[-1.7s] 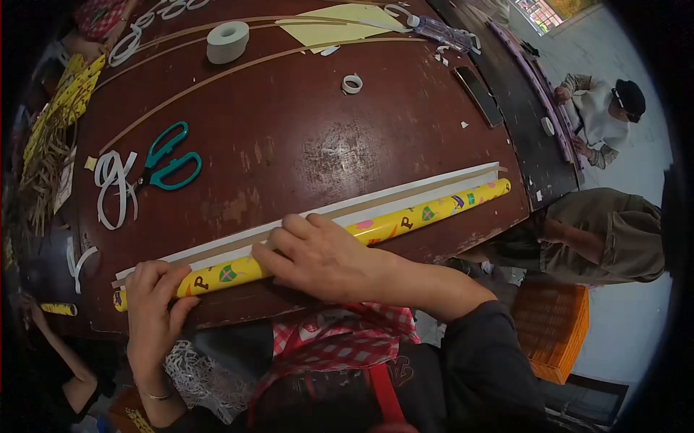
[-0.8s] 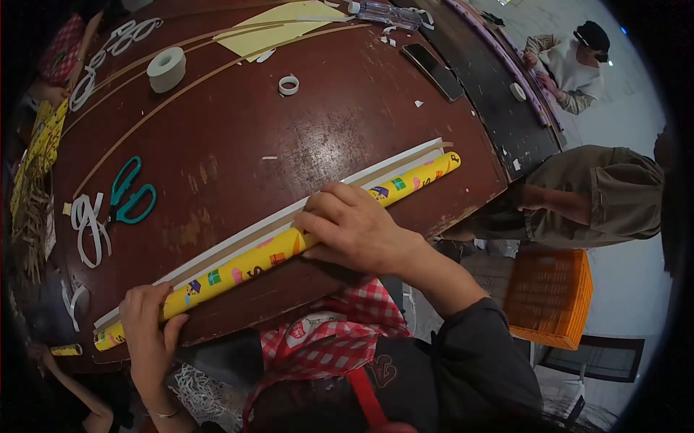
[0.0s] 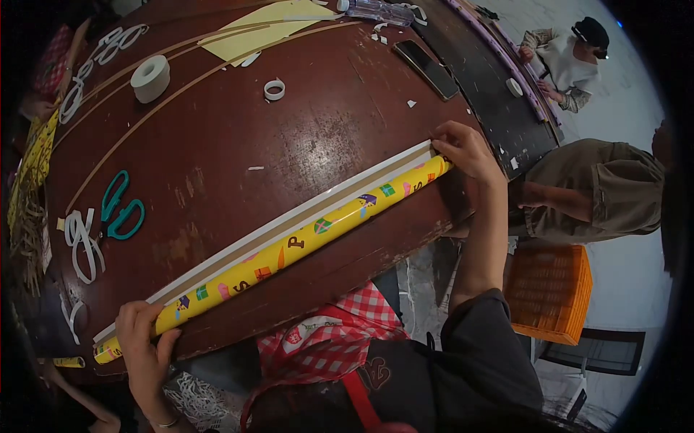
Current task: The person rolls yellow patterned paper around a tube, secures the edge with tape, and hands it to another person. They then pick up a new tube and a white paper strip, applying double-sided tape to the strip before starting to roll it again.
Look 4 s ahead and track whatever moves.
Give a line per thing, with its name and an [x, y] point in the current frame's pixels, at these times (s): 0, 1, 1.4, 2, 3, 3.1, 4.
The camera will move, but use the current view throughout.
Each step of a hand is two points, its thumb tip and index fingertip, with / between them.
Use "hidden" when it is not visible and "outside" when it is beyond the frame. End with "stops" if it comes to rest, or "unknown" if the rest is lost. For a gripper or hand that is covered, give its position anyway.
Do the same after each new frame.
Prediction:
tube wrapped in yellow patterned paper: [287, 248] [280, 250] [252, 269] [232, 280] [207, 275] [207, 272] [197, 266]
left hand: [180, 334]/[158, 311] [174, 336]/[155, 310] [174, 329]/[151, 307] [176, 334]/[148, 315] [166, 316]/[146, 291] [166, 316]/[143, 288] [162, 307]/[143, 287]
right hand: [435, 144]/[437, 134] [342, 239]/[346, 220] [343, 235]/[340, 212] [348, 234]/[340, 206] [342, 224]/[330, 194] [341, 218]/[325, 188] [313, 222]/[286, 199]

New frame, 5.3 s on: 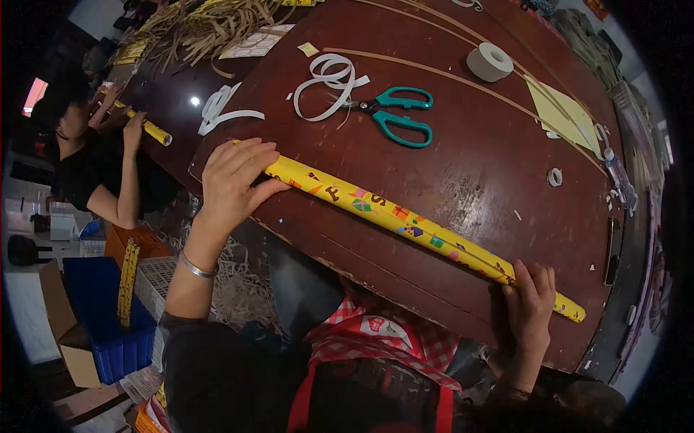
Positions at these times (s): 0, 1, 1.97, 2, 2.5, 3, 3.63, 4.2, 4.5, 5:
tube wrapped in yellow patterned paper: [418, 228] [407, 238] [408, 239] [408, 239] [410, 241] [421, 245] [424, 243] [429, 240] [430, 240] [435, 243]
left hand: [283, 186]/[272, 155] [283, 203]/[263, 178] [278, 202]/[269, 167] [277, 202]/[270, 168] [270, 193]/[238, 138] [326, 221]/[328, 197] [341, 229]/[352, 201] [369, 231]/[377, 218] [367, 228]/[373, 213] [376, 238]/[396, 210]
right hand: [507, 288]/[517, 263] [506, 298]/[518, 276] [507, 297]/[518, 278] [507, 297]/[519, 278] [505, 298]/[518, 277] [507, 298]/[520, 275] stops

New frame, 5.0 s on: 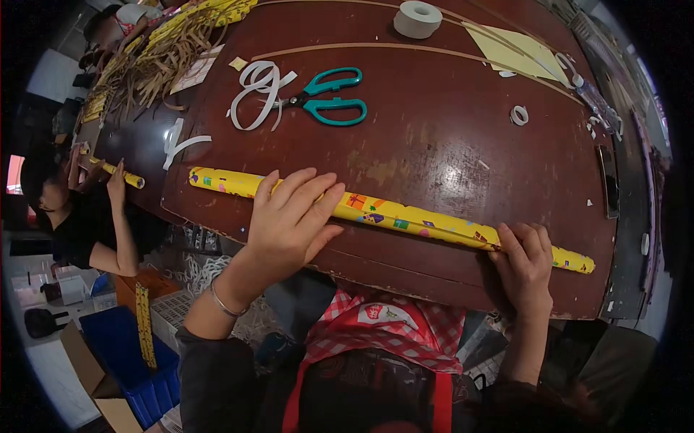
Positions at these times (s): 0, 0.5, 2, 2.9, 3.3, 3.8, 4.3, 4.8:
tube wrapped in yellow patterned paper: [393, 215] [414, 218] [480, 244] [484, 250] [481, 253] [462, 263] [452, 263] [451, 262]
left hand: [330, 224]/[338, 192] [391, 244]/[409, 208] [404, 240]/[443, 222] [482, 267]/[509, 251] [477, 267]/[506, 255] [446, 282]/[475, 256] [510, 295]/[530, 279] [493, 303]/[519, 284]
right hand: [495, 253]/[502, 224] [493, 254]/[503, 225] [507, 288]/[532, 255] [518, 282]/[535, 254] [541, 290]/[560, 268] [522, 292]/[537, 273] stops

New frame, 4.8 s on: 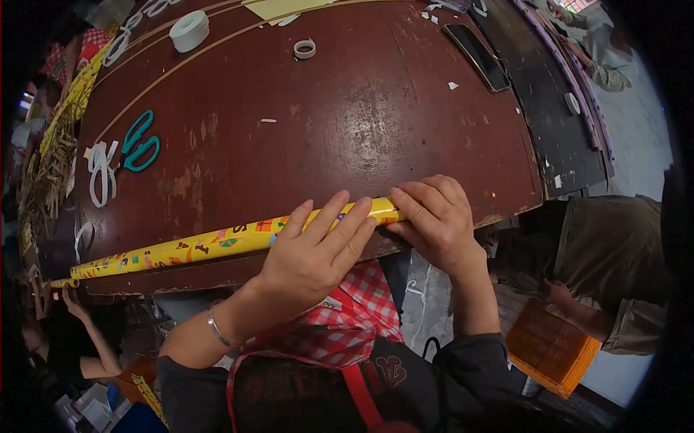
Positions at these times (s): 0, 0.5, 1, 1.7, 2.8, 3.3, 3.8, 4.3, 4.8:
tube wrapped in yellow patterned paper: [258, 235] [241, 238] [231, 241] [202, 244] [224, 241] [249, 236] [205, 247] [187, 252] [176, 257]
left hand: [345, 253]/[366, 219] [307, 248]/[323, 214] [227, 264]/[236, 247] [234, 261]/[235, 240] [215, 263]/[213, 242] [217, 262]/[218, 236] [187, 271]/[190, 250] [188, 269]/[189, 249] [174, 274]/[162, 260]
right hand: [390, 227]/[396, 192] [392, 225]/[392, 190] [392, 224]/[390, 190] [283, 243]/[259, 210] [281, 248]/[256, 217] [283, 250]/[255, 220] [288, 246]/[256, 217] [233, 263]/[202, 235] [236, 259]/[205, 239]

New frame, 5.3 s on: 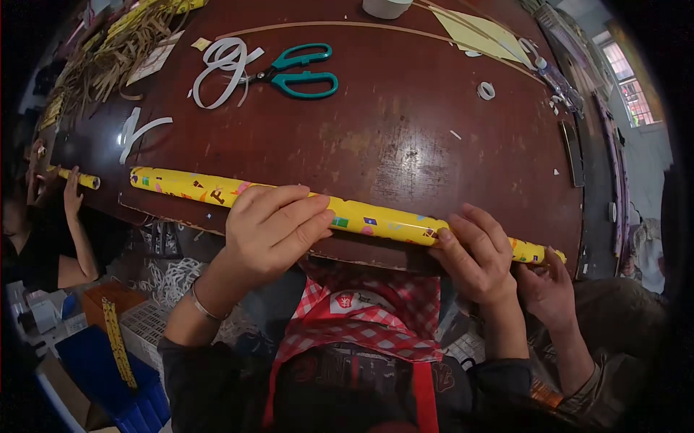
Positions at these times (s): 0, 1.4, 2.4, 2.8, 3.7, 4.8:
tube wrapped in yellow patterned paper: [352, 216] [624, 295] [622, 289] [611, 282] [530, 259] [621, 319]
left hand: [319, 231]/[324, 216] [477, 245]/[502, 238] [472, 250]/[499, 243] [414, 233]/[439, 227] [315, 218]/[308, 172] [503, 288]/[512, 246]
right hand: [438, 245]/[443, 229] [537, 261]/[555, 242] [507, 259]/[513, 236] [506, 259]/[511, 238] [518, 256]/[530, 237] [582, 259]/[608, 244]

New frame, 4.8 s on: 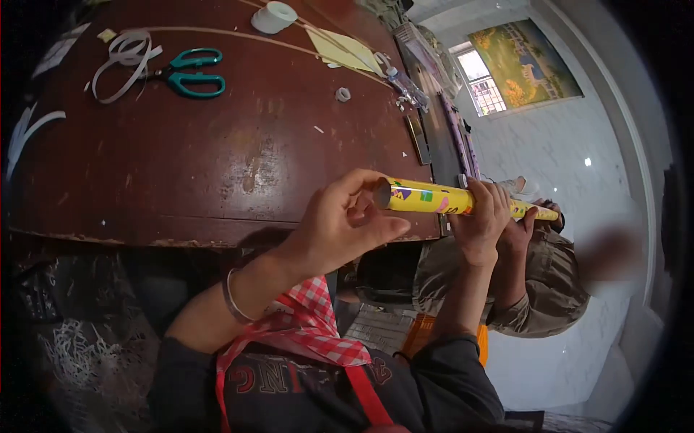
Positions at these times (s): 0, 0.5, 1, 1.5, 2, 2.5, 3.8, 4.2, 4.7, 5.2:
tube wrapped in yellow patterned paper: [501, 207] [561, 233] [575, 258] [590, 211] stops
left hand: [398, 217]/[393, 189] [402, 204]/[412, 195] [442, 265]/[459, 251] [427, 260]/[441, 235] [386, 289]/[397, 280] stops
right hand: [448, 199]/[468, 180] [377, 290]/[391, 279] [336, 266]/[337, 241] [331, 251]/[333, 223] [318, 238]/[325, 209] stops

